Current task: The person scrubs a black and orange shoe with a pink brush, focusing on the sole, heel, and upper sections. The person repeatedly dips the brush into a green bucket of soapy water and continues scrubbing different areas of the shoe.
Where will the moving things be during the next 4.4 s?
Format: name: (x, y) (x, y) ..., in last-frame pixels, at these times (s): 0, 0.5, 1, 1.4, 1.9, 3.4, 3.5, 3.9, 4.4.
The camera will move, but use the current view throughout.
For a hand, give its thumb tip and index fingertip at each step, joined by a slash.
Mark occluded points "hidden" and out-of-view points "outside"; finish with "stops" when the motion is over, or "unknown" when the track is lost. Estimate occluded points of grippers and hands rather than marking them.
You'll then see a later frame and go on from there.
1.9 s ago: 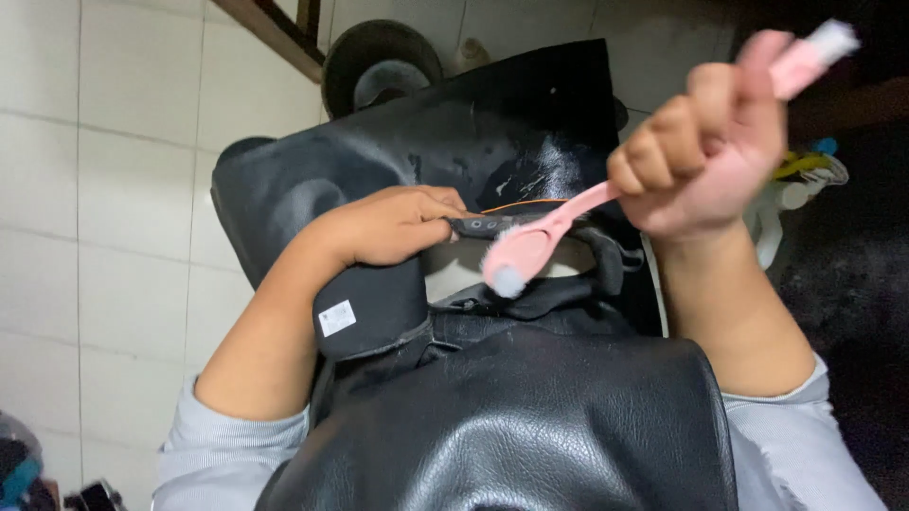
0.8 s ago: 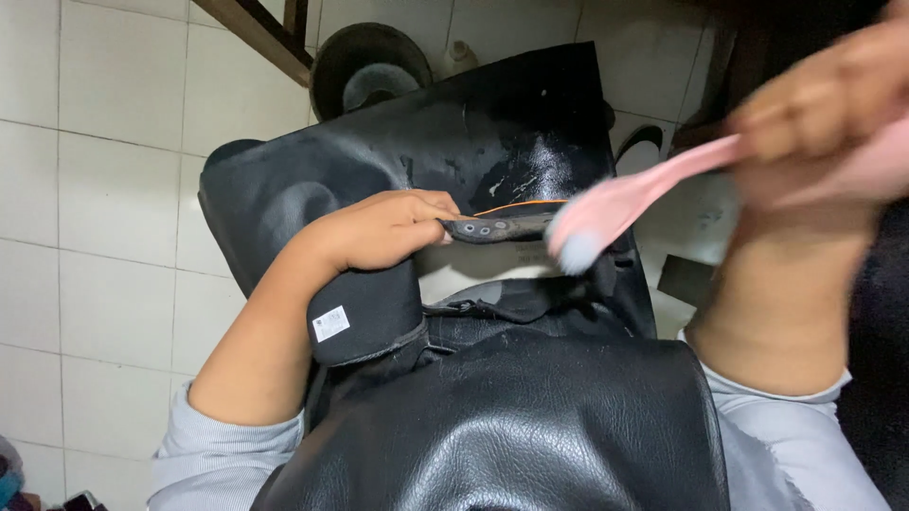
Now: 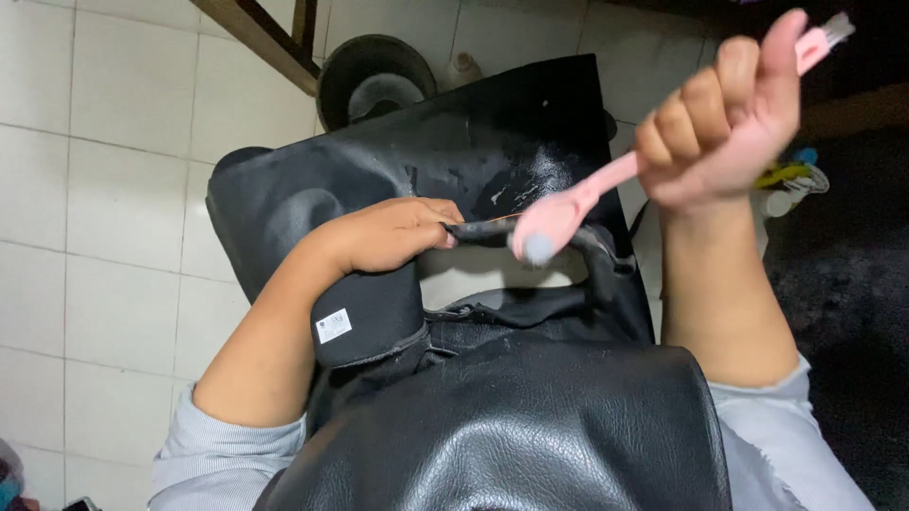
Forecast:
black and orange sneaker: (476, 273) (473, 263) (471, 254) (470, 265) (469, 265) outside outside outside (386, 96)
pink long-handled brush: (675, 142) (739, 75) (701, 117) (668, 145) (783, 115) hidden hidden hidden outside
left hand: (447, 235)/(444, 254) (443, 225)/(447, 243) (441, 229)/(455, 237) (444, 237)/(450, 246) (430, 242)/(477, 234) outside outside outside outside/(323, 38)
right hand: (820, 23)/(760, 103) outside/(784, 59) (846, 9)/(784, 82) (814, 24)/(755, 98) (884, 86)/(867, 124) unknown

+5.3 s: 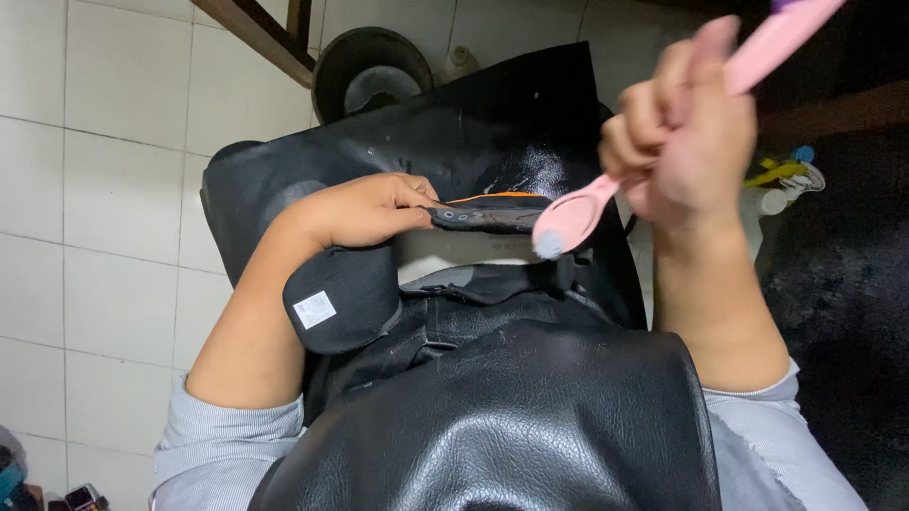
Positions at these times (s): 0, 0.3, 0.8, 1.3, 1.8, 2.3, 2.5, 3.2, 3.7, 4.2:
pink long-handled brush: (682, 125) (631, 132) (648, 134) (632, 101) (638, 127) (635, 108) (625, 134) (634, 144) (655, 90) (585, 132)
left hand: (428, 221)/(439, 236) (429, 223)/(435, 240) (437, 221)/(438, 239) (445, 215)/(423, 241) (442, 213)/(437, 239) (442, 216)/(434, 240) (442, 218)/(447, 235) (442, 219)/(446, 237) (442, 217)/(447, 236) (450, 215)/(436, 236)
right hand: (718, 37)/(667, 121) (661, 43)/(627, 125) (704, 50)/(651, 125) (703, 28)/(649, 89) (723, 42)/(669, 106) (679, 17)/(650, 89) (683, 35)/(642, 110) (698, 60)/(655, 126) (709, 24)/(667, 80) (649, 41)/(607, 111)

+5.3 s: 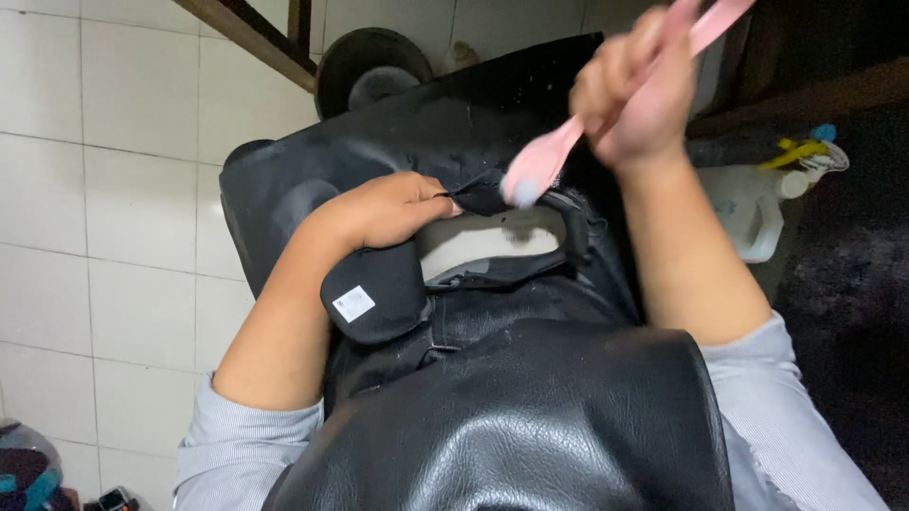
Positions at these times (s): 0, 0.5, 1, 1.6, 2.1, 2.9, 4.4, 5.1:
pink long-handled brush: (628, 88) (702, 79) (662, 105) (695, 102) (679, 60) (651, 66) (698, 87) (639, 100)
left hand: (455, 205)/(430, 232) (450, 207)/(430, 233) (451, 212)/(450, 229) (452, 213)/(466, 219) (454, 207)/(436, 231) (455, 205)/(452, 223) (451, 222)/(487, 212) (445, 223)/(496, 208)
right hand: (697, 13)/(644, 81) outside/(713, 71) (715, 10)/(674, 90) (784, 13)/(717, 87) outside/(689, 62) outside/(666, 48) outside/(709, 71) outside/(656, 79)

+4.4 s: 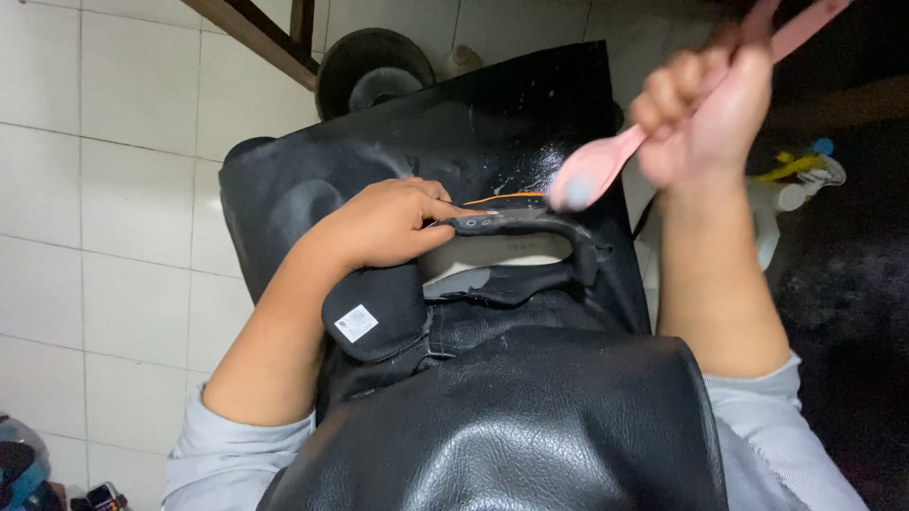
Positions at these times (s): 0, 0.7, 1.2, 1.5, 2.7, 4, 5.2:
black and orange sneaker: (460, 260) (460, 254) (459, 236) (467, 230) (455, 232) (467, 196) (476, 194)
pink long-handled brush: (696, 97) (636, 108) (677, 96) (707, 96) (789, 94) (651, 147) (609, 175)
left hand: (446, 225)/(483, 215) (440, 226)/(492, 212) (440, 202)/(477, 198) (446, 191)/(483, 186) (405, 203)/(468, 183) (486, 195)/(474, 175) (494, 204)/(495, 200)
right hand: (749, 4)/(707, 80) (682, 3)/(654, 87) (717, 32)/(691, 84) (777, 34)/(719, 81) outside/(844, 86) (648, 121)/(618, 157) (552, 187)/(552, 155)

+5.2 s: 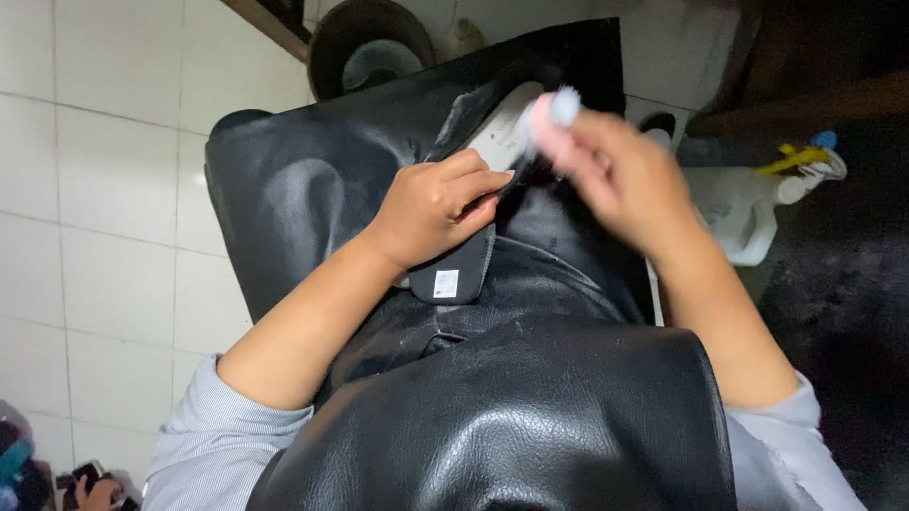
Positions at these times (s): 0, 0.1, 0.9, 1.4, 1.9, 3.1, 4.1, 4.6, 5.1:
black and orange sneaker: (476, 185) (477, 187) (478, 184) (481, 183) (481, 185) (475, 127) (469, 211) (439, 198) hidden
pink long-handled brush: (614, 170) (610, 177) (598, 196) (614, 196) (636, 183) (598, 100) (659, 141) (666, 160) hidden
left hand: (493, 196)/(495, 191) (493, 196)/(494, 188) (492, 193)/(491, 194) (493, 196)/(499, 196) (497, 200)/(504, 194) (404, 110)/(435, 143) (484, 168)/(497, 115) (406, 176)/(466, 84) unknown
right hand: (554, 180)/(556, 147) (556, 171)/(557, 139) (548, 196)/(545, 182) (559, 185)/(548, 155) (578, 161)/(569, 121) (525, 93)/(561, 12) (606, 152)/(655, 112) (569, 175)/(546, 140) unknown

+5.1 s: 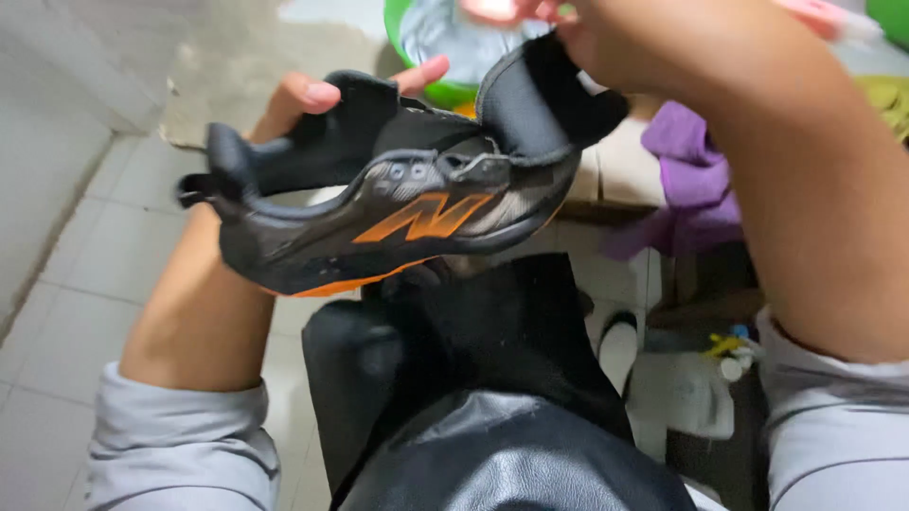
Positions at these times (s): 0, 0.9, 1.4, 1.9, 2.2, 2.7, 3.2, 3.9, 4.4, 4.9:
black and orange sneaker: (398, 199) (405, 170) (403, 172) (412, 183) (419, 206) (459, 370) (479, 385) (477, 395) stops
pink long-handled brush: (668, 14) (622, 17) (609, 9) (640, 27) (619, 8) (615, 347) (603, 345) (621, 333) (597, 342) (594, 350)
left hand: (335, 96)/(452, 64) (350, 57)/(449, 46) (355, 59)/(447, 49) (359, 73)/(446, 55) (362, 118)/(441, 61) (456, 375)/(484, 303) (507, 345)/(511, 323) (510, 346)/(492, 353) stops
right hand: (577, 27)/(594, 49) (547, 18)/(536, 23) (508, 68)/(501, 55) (556, 49)/(510, 65) (572, 17)/(525, 8) (565, 354)/(549, 337) (564, 352)/(564, 344) (576, 336)/(588, 336) (557, 352)/(568, 350) (542, 370)/(556, 364)

